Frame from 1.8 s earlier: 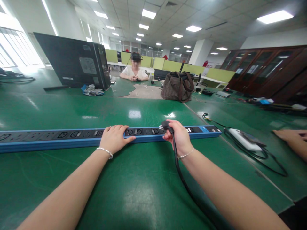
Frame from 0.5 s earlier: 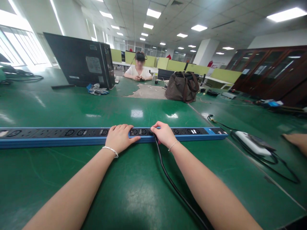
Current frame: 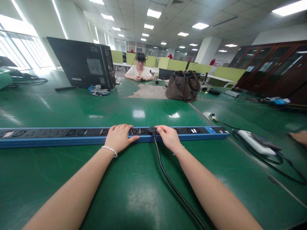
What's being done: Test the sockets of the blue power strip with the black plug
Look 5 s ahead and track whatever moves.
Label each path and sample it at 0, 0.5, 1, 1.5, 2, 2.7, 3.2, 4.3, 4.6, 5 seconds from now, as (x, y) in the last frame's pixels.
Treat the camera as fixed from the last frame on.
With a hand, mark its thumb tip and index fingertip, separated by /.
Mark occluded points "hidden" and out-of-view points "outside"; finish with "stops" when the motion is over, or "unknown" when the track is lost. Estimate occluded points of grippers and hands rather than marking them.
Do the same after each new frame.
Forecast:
black plug with thick cord: (153, 131) (154, 131) (154, 131) (154, 131) (154, 130) (154, 129) (155, 130) (143, 119) (126, 123) (121, 129)
left hand: (139, 136)/(133, 127) (157, 128)/(151, 125) (154, 128)/(153, 127) (156, 127)/(153, 128) (156, 126)/(153, 129) (155, 129)/(153, 127) (155, 128)/(152, 127) (147, 114)/(140, 116) (129, 120)/(123, 123) (125, 127)/(119, 129)
right hand: (159, 128)/(156, 128) (165, 134)/(162, 128) (164, 134)/(162, 128) (164, 134)/(162, 128) (163, 134)/(161, 128) (157, 137)/(160, 127) stops

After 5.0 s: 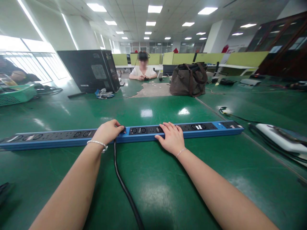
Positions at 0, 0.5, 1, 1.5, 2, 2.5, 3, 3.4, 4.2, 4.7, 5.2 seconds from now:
black plug with thick cord: (121, 130) (121, 129) (122, 130) (123, 129) (123, 129) (123, 130) (121, 126) (104, 120) (92, 129) (93, 131) (94, 132)
left hand: (124, 127)/(119, 129) (125, 127)/(121, 129) (126, 128)/(122, 129) (126, 128)/(123, 129) (126, 129)/(122, 129) (126, 128)/(120, 130) (123, 124)/(116, 127) (106, 116)/(100, 122) (93, 128)/(90, 134) (95, 129)/(91, 135) (97, 130)/(92, 130)

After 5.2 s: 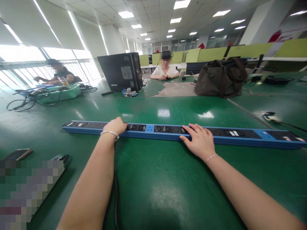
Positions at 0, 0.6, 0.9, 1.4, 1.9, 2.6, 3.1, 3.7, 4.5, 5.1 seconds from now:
black plug with thick cord: (123, 126) (125, 127) (124, 127) (124, 127) (124, 126) (123, 123) (96, 115) (87, 119) (85, 122) (87, 122)
left hand: (126, 124)/(122, 124) (128, 126)/(124, 127) (129, 125)/(123, 127) (128, 123)/(121, 126) (127, 123)/(121, 125) (123, 120)/(119, 122) (97, 114)/(93, 118) (84, 118)/(83, 120) (86, 120)/(82, 123) (89, 121)/(83, 125)

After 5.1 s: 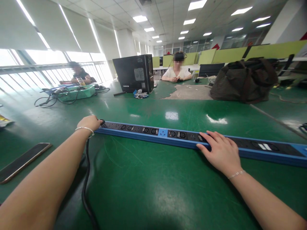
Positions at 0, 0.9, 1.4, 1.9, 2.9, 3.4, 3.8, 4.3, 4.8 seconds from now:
black plug with thick cord: (101, 122) (102, 123) (102, 123) (101, 123) (119, 123) (130, 123) (135, 126) (135, 127) (137, 129)

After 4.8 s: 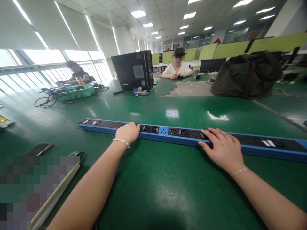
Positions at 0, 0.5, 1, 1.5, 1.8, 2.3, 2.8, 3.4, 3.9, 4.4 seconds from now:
black plug with thick cord: (137, 127) (137, 127) (137, 126) (137, 126) (136, 124) (135, 122) (145, 124) (161, 127) (161, 128) (163, 129)
left hand: (140, 125)/(134, 130) (140, 125)/(134, 130) (140, 124)/(134, 128) (139, 126)/(135, 128) (136, 125)/(134, 127) (133, 124)/(133, 124) unknown

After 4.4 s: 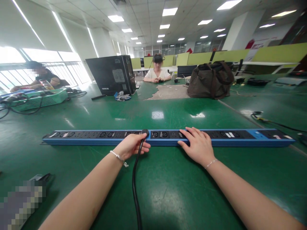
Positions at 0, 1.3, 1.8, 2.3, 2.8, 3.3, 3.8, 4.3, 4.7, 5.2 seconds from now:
black plug with thick cord: (144, 134) (145, 135) (143, 136) (145, 135) (145, 133) (149, 128) (164, 121) (181, 128) (176, 132) (176, 134)
left hand: (147, 135)/(147, 141) (141, 138)/(148, 130) (142, 142)/(142, 131) (142, 140)/(142, 131) (144, 141)/(143, 130) (145, 142)/(143, 130) stops
right hand: (180, 140)/(181, 131) (173, 143)/(169, 131) (145, 139)/(141, 131) (145, 138)/(141, 131) (146, 136)/(144, 129) (148, 130)/(147, 125) (162, 124)/(160, 117) (178, 129)/(175, 124) (174, 133)/(172, 128) (174, 136)/(172, 129)

